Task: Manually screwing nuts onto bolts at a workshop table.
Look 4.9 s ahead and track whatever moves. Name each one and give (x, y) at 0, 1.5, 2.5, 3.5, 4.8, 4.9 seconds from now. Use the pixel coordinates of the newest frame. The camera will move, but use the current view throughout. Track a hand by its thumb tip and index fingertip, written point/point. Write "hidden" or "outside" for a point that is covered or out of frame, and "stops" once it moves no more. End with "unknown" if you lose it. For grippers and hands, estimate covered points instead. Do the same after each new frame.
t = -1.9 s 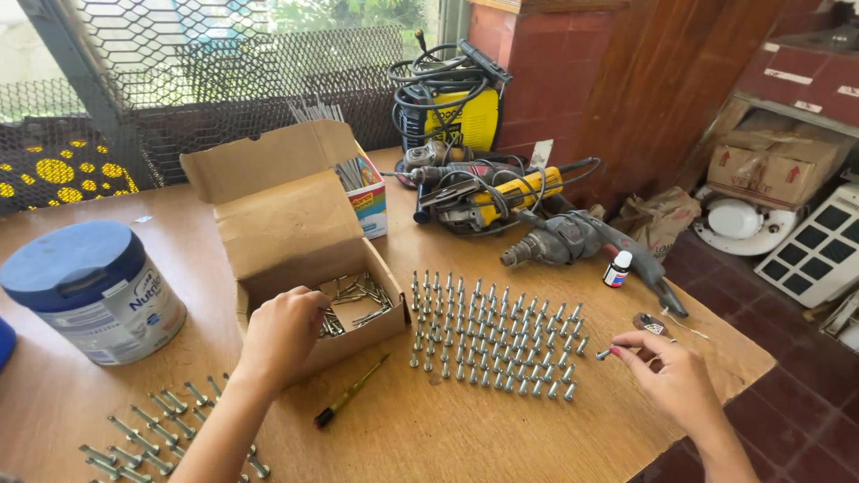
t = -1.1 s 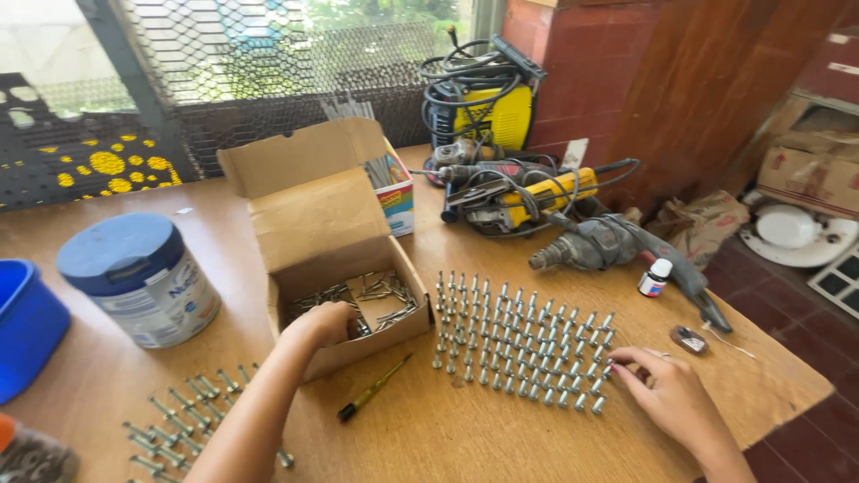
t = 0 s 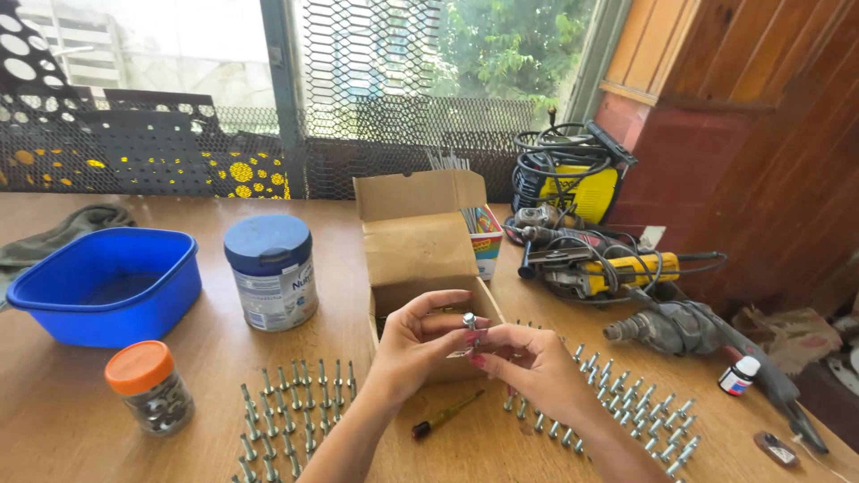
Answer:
long silver bolt: (470, 325) (597, 379) (696, 469) (690, 466) hidden hidden
left hand: (473, 332)/(472, 298) (454, 336)/(455, 324) (447, 353)/(455, 345) (454, 356)/(455, 353) (408, 340)/(411, 346) (409, 342)/(411, 347)
right hand: (474, 360)/(468, 345) (617, 375)/(611, 371) (703, 471)/(694, 467) (741, 450)/(739, 444) (513, 362)/(504, 347) (510, 348)/(505, 336)

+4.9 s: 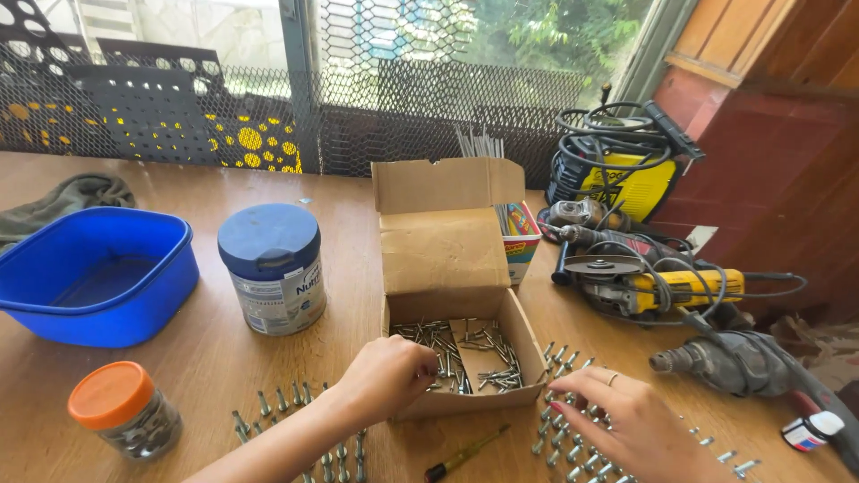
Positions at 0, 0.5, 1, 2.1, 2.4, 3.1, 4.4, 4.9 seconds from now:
long silver bolt: hidden hidden hidden (547, 404) (555, 398) (572, 402) (814, 464) (765, 476)
left hand: (428, 376)/(430, 380) (422, 353)/(428, 360) (432, 358)/(438, 364) (555, 417)/(548, 411) (562, 416)/(556, 414) (569, 418)/(568, 415) (586, 463)/(597, 448) (564, 438)/(574, 427)
right hand: (557, 410)/(550, 392) (505, 362)/(499, 353) (499, 369)/(498, 357) (565, 441)/(558, 423) (560, 434)/(546, 417) (555, 436)/(536, 425) (824, 462)/(822, 453) (779, 469)/(775, 461)

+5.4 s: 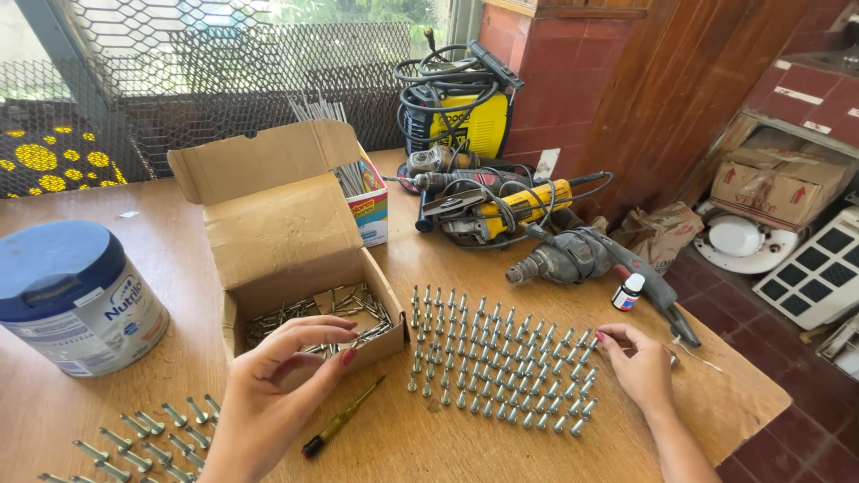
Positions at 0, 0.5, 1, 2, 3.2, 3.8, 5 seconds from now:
long silver bolt: hidden hidden hidden hidden (326, 293) (367, 300) (608, 369)
left hand: (347, 358)/(355, 350) (330, 356)/(337, 340) (337, 341)/(342, 324) (292, 372)/(299, 363) (322, 304)/(322, 301) (378, 319)/(376, 316) (291, 373)/(306, 380)
right hand: (600, 340)/(596, 331) (603, 336)/(600, 325) (618, 324)/(620, 319) (429, 281)/(427, 273) (409, 268)/(404, 259) (368, 309)/(364, 305) (616, 369)/(611, 360)

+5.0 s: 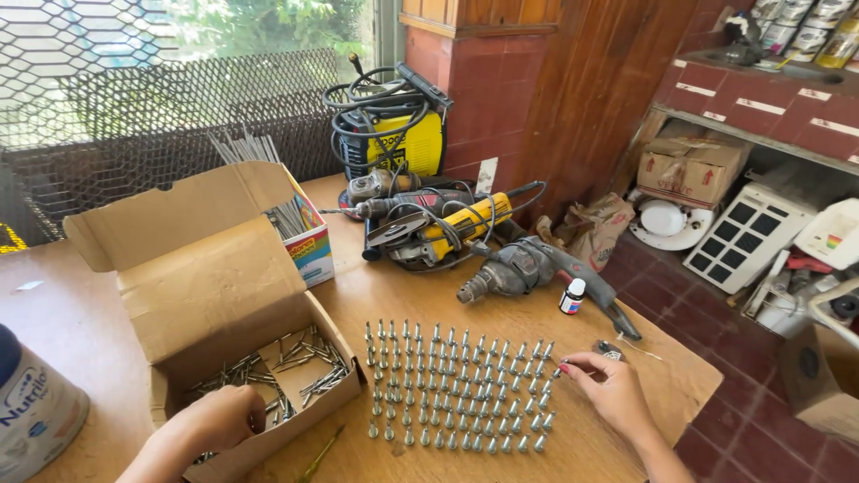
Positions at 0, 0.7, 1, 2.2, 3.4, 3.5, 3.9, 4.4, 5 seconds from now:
long silver bolt: hidden hidden hidden (277, 425) (524, 346) (555, 350) (570, 365) (556, 382) (552, 384)
left hand: (240, 432)/(258, 436) (225, 430)/(256, 438) (228, 433)/(257, 440) (282, 390)/(272, 383) (271, 419)/(286, 415) (266, 420)/(284, 415) (268, 425)/(286, 420) stops
right hand: (565, 370)/(560, 362) (557, 370)/(552, 361) (561, 370)/(557, 355) (314, 414)/(302, 389) (532, 349)/(538, 326) (561, 352)/(569, 332) (568, 374)/(577, 350) (559, 386)/(558, 373) (559, 382)/(560, 371)

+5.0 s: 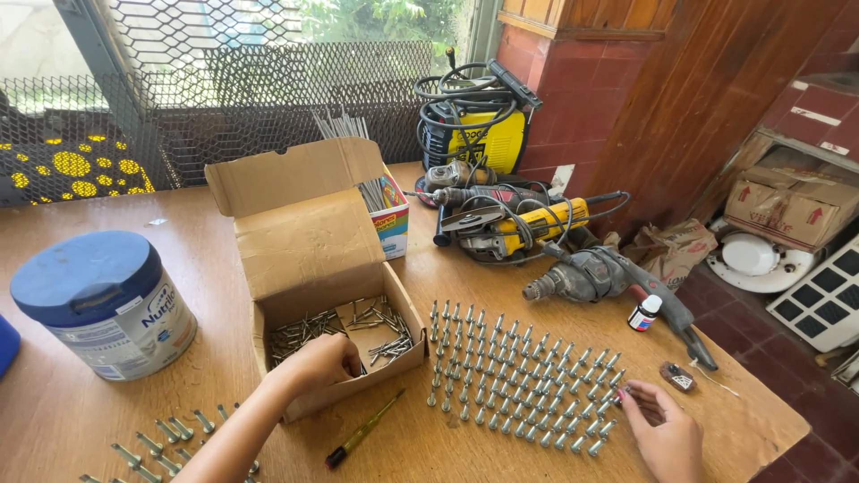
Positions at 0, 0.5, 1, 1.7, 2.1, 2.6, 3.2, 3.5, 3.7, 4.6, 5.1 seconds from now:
long silver bolt: hidden hidden (345, 336) (355, 326) (365, 339) (368, 343) (389, 356) (439, 341) (579, 354) (620, 409) hidden
left hand: (342, 380)/(351, 380) (343, 378)/(346, 380) (346, 345)/(345, 334) (360, 336)/(353, 309) (358, 345)/(349, 311) (364, 350)/(357, 319) (382, 372)/(376, 362) (389, 394)/(389, 372) (385, 397)/(383, 375) (304, 352)/(303, 355) (230, 384)/(229, 378)
right hand: (622, 397)/(624, 387) (647, 382)/(650, 376) (655, 382)/(658, 372) (460, 364)/(455, 341) (390, 374)/(377, 357) (386, 366)/(373, 358) (414, 360)/(406, 344) (466, 342)/(455, 331) (602, 363)/(595, 347) (631, 414)/(623, 405) unknown

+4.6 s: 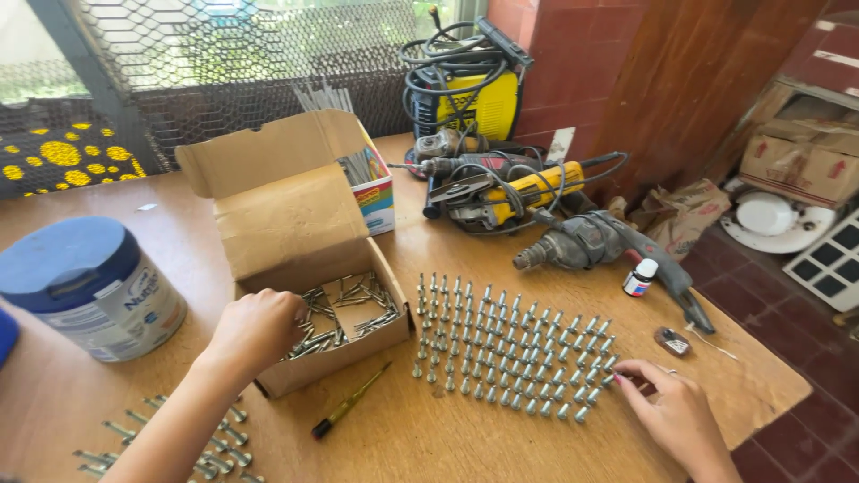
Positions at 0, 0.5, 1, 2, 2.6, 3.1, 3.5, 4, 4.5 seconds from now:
short silver bolt: hidden (201, 357) outside outside outside outside outside outside outside
left hand: (283, 332)/(282, 335) (194, 369)/(194, 363) outside outside outside outside outside outside outside

